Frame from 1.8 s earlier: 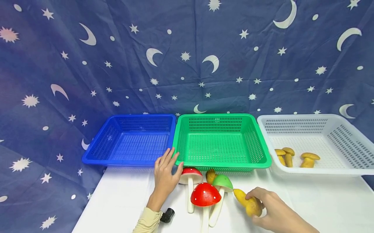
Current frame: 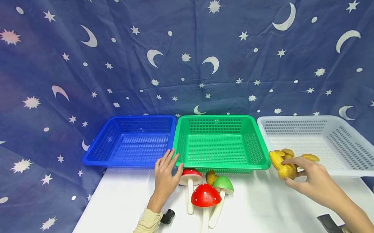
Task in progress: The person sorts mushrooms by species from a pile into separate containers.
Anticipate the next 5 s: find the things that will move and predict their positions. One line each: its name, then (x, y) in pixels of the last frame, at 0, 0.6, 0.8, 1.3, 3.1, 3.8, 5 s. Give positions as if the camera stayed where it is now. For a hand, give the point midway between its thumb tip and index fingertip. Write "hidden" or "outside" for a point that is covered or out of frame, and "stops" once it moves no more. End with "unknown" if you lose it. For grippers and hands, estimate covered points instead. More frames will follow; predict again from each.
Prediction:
yellow-brown mushroom with thick stem: (283, 166) (283, 153) (284, 148) (284, 133) hidden (277, 145) (277, 145)
right hand: (282, 172) (283, 158) (284, 152) (282, 138) unknown

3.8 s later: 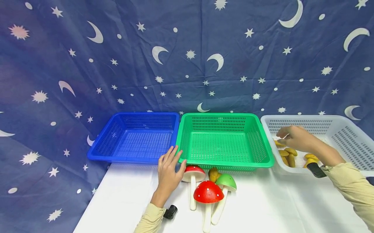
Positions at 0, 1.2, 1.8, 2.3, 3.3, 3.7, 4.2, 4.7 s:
right hand: (276, 140) (261, 157) (253, 169) (242, 180) (229, 180) stops

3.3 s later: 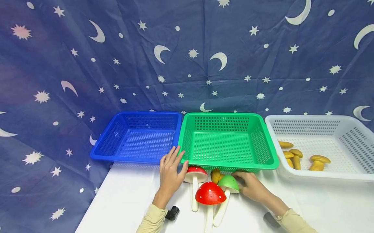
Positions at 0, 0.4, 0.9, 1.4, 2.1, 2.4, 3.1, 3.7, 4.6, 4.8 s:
yellow-brown mushroom with long stem: (217, 175) (217, 175) (217, 176) (221, 177) (234, 176) (241, 177) (259, 176) (288, 165) (315, 151) (317, 149)
right hand: (232, 181) (230, 182) (229, 181) (229, 180) (241, 180) (248, 182) (266, 182) (296, 174) (321, 161) (323, 159)

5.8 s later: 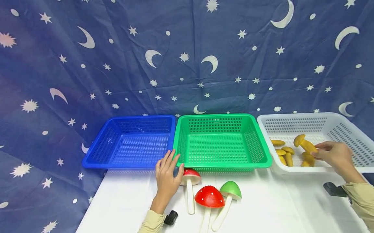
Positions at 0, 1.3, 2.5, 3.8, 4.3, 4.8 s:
yellow-brown mushroom with long stem: (306, 145) (302, 154) stops
green-capped mushroom: (229, 197) (229, 197) (229, 197) (229, 197) (232, 198) (243, 202)
left hand: (181, 160) (181, 160) (185, 179) (220, 223) (226, 221) (234, 224)
right hand: (314, 151) (308, 157) (260, 153) stops

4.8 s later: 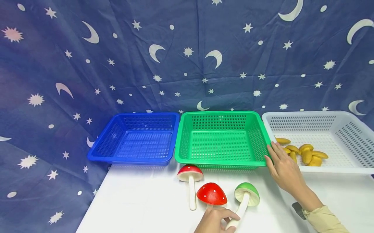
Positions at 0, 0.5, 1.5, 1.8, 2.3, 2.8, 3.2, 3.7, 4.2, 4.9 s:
green-capped mushroom: (245, 200) (239, 184) (227, 168) (220, 158) (209, 145) (205, 138) (201, 134) (200, 135) (199, 136) (201, 141)
left hand: (236, 221) (231, 209) (217, 190) (212, 180) (204, 165) (201, 155) (199, 148) (198, 147) (198, 146) (201, 151)

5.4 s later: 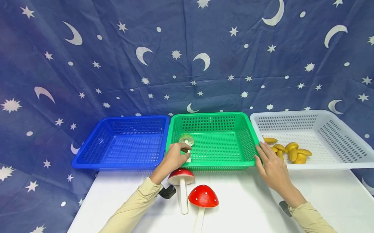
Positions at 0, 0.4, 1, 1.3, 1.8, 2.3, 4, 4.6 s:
large red spotted mushroom: (203, 203) (203, 203) (203, 203) (203, 203) (203, 203) (204, 204) (198, 192) (179, 170)
left hand: (190, 151) (189, 159) (189, 177) (191, 186) (191, 198) (193, 207) (196, 203) (177, 182)

